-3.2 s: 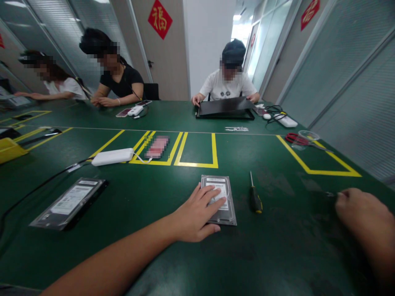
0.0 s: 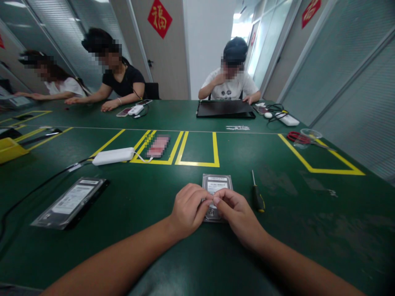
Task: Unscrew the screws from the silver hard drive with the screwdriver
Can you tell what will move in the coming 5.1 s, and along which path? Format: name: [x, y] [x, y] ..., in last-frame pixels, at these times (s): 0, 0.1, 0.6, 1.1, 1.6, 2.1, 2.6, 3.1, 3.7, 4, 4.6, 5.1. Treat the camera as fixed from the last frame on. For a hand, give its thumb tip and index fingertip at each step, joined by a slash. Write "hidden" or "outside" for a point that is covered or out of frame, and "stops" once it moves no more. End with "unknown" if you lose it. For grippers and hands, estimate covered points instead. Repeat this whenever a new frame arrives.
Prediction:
black and yellow screwdriver: [256, 194] [256, 194] [256, 194] [256, 194] [256, 194] [256, 194] [256, 194] [256, 194] [256, 194] [254, 181] [252, 179] [245, 170]
small silver screw: [213, 199] [213, 199] [213, 200] [210, 199] [203, 191] [205, 194] stops
left hand: [208, 201]/[212, 200] [208, 201]/[212, 201] [211, 202]/[214, 202] [208, 198]/[208, 200] [200, 190]/[200, 193] [203, 193]/[203, 196] [203, 193]/[203, 195] [204, 194]/[203, 196] [202, 195]/[204, 194] [201, 197]/[201, 195] [204, 200]/[201, 199] [204, 201]/[200, 200]
right hand: [213, 197]/[215, 204] [213, 197]/[216, 205] [214, 198]/[217, 208] [215, 204]/[215, 210] [210, 222]/[203, 210] [210, 220]/[201, 211] [210, 221]/[202, 210] [210, 222]/[201, 209] [222, 203]/[221, 206] [249, 191]/[249, 190] [255, 185]/[257, 185] [249, 168]/[250, 163]

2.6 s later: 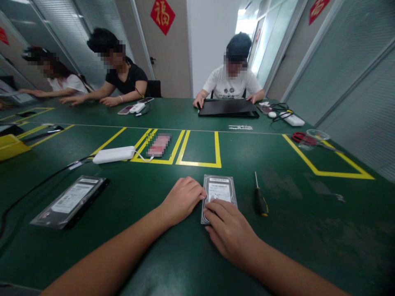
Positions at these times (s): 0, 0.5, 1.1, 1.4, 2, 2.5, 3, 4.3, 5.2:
black and yellow screwdriver: [259, 197] [259, 197] [259, 197] [257, 184] [256, 182] [250, 173] [221, 170] [214, 182] [213, 181]
left hand: [203, 195]/[203, 197] [205, 196]/[204, 198] [203, 197]/[204, 196] [202, 199]/[202, 197] [204, 202]/[202, 202] stops
right hand: [211, 225]/[202, 213] [210, 225]/[202, 212] [223, 206]/[222, 209] [252, 194]/[252, 193] [259, 188]/[260, 188] [253, 171]/[254, 166] [227, 155]/[225, 157] [215, 172]/[217, 172] [216, 172]/[218, 172]

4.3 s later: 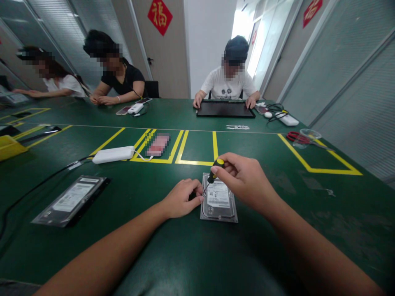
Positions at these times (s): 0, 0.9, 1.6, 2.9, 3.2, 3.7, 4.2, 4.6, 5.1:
black and yellow screwdriver: [212, 176] [212, 176] [212, 175] [212, 173] [211, 176] [208, 176] [205, 173] stops
right hand: [214, 168]/[216, 168] [214, 168]/[217, 169] [215, 167]/[217, 167] [216, 168]/[215, 161] [211, 167]/[214, 167] [207, 170]/[210, 165] [211, 166]/[205, 162] [215, 166]/[208, 157] [212, 167]/[204, 161]

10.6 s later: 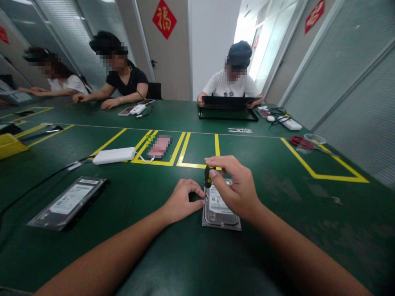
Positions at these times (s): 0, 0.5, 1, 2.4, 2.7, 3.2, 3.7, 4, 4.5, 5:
black and yellow screwdriver: [208, 179] [207, 179] [208, 178] [209, 179] [209, 179] [210, 177] [206, 176] [208, 176] [236, 157] [259, 185]
right hand: [214, 173]/[206, 167] [215, 172]/[205, 167] [214, 170]/[207, 166] [213, 172]/[209, 167] [211, 172]/[209, 167] [211, 173]/[210, 161] [204, 181]/[205, 172] [204, 180]/[207, 180] [230, 158]/[232, 155] [255, 187]/[250, 181]

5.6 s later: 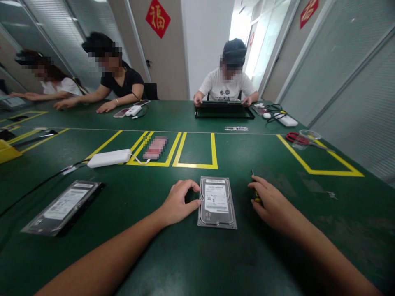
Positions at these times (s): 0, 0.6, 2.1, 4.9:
black and yellow screwdriver: [256, 190] [255, 189] [270, 196] [270, 196]
left hand: [199, 201]/[199, 192] [199, 200]/[200, 192] [208, 232]/[218, 213] [205, 231]/[217, 213]
right hand: [256, 199]/[249, 187] [256, 196]/[250, 192] [316, 189]/[319, 189] [326, 187]/[332, 192]

